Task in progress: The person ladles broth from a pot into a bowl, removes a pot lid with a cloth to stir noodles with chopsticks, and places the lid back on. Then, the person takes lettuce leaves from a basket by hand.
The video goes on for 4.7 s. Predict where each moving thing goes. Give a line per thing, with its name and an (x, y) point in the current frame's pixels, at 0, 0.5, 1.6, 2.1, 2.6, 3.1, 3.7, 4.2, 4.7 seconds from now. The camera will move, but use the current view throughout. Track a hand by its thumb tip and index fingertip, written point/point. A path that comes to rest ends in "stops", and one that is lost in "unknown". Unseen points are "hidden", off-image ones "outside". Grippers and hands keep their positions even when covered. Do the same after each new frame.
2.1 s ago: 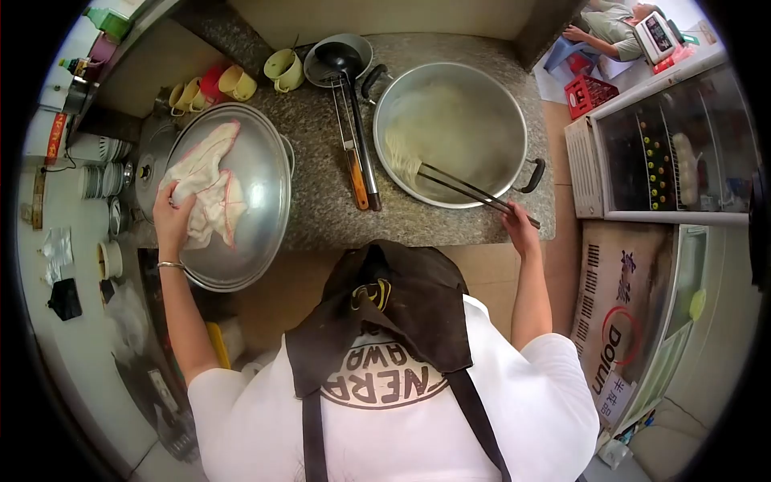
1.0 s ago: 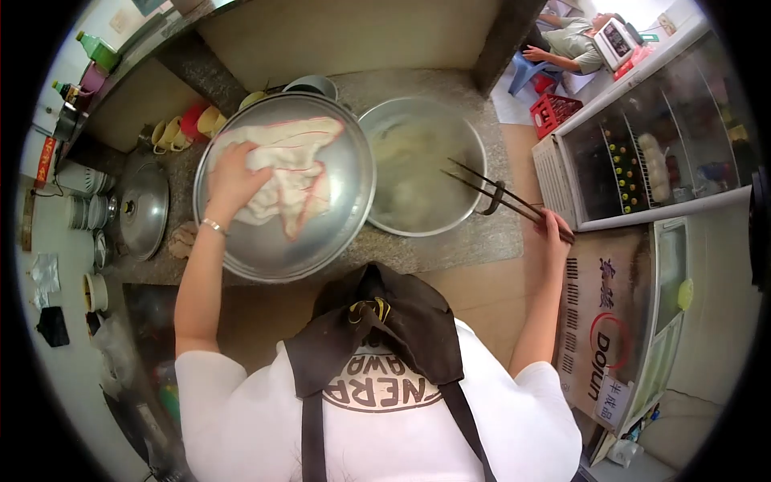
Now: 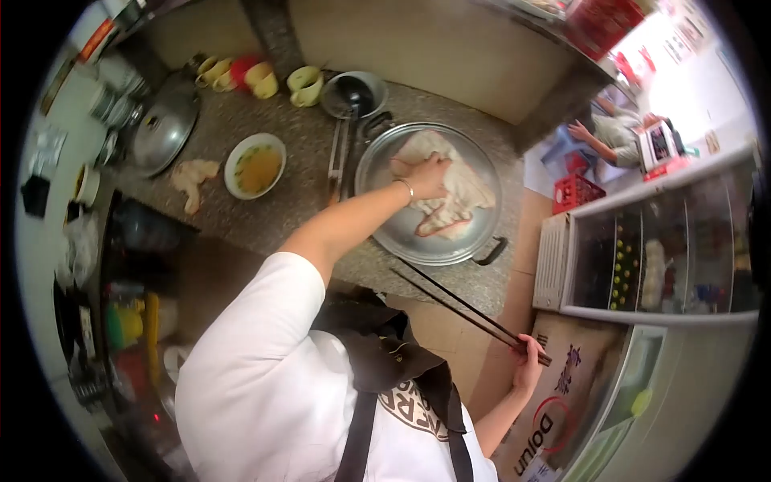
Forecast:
white cloth with pink trim: (441, 187) (426, 174) stops
pair of long dark chopsticks: (470, 310) (334, 230) (294, 221) stops
bunch of lettuce leaves: hidden hidden hidden hidden hidden (252, 239) (250, 245) (245, 251) (258, 265)
left hand: (441, 192)/(442, 171) (233, 290)/(237, 295) (239, 300)/(244, 300) (248, 276)/(248, 277) (250, 278)/(252, 278) stops
right hand: (532, 339)/(522, 337) (334, 260)/(329, 252) (266, 276)/(266, 271) (252, 280)/(253, 276) (261, 251)/(259, 244) (252, 246)/(252, 231) (247, 251)/(246, 237) (244, 251)/(243, 245) (255, 260)/(257, 248)

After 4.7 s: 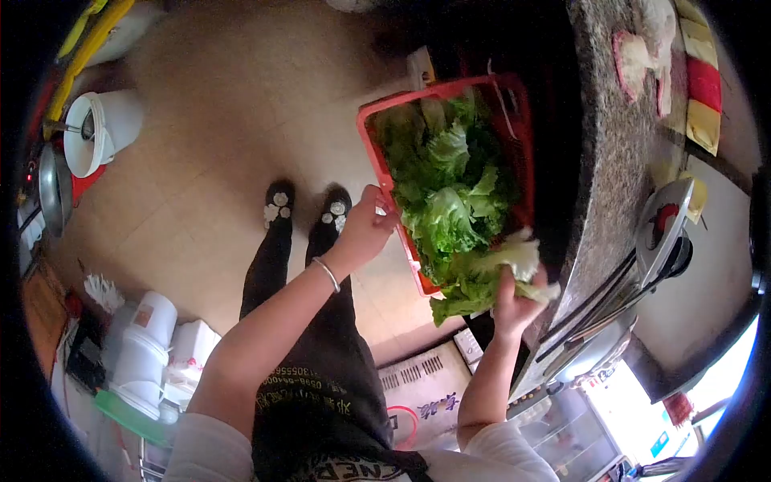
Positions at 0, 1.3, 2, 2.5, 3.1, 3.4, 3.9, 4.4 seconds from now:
red plastic basket of lettuce: (448, 183) (449, 185) (456, 183) (451, 184) (461, 179) (470, 180) (473, 178) (468, 187)
bunch of lettuce leaves: (492, 277) (475, 303) (453, 281) (449, 278) (471, 293) (484, 285) (462, 307) (470, 317)
left hand: (393, 216)/(385, 202) (407, 216)/(393, 204) (403, 214)/(389, 198) (404, 214)/(387, 187) (414, 216)/(403, 197) (428, 207)/(416, 192) (432, 210)/(418, 193) (435, 214)/(423, 191)
right hand: (501, 269)/(520, 252) (483, 268)/(492, 251) (471, 254)/(479, 245) (446, 248)/(453, 232) (484, 268)/(492, 254) (509, 263)/(520, 247) (471, 281)/(479, 260) (478, 288)/(488, 264)

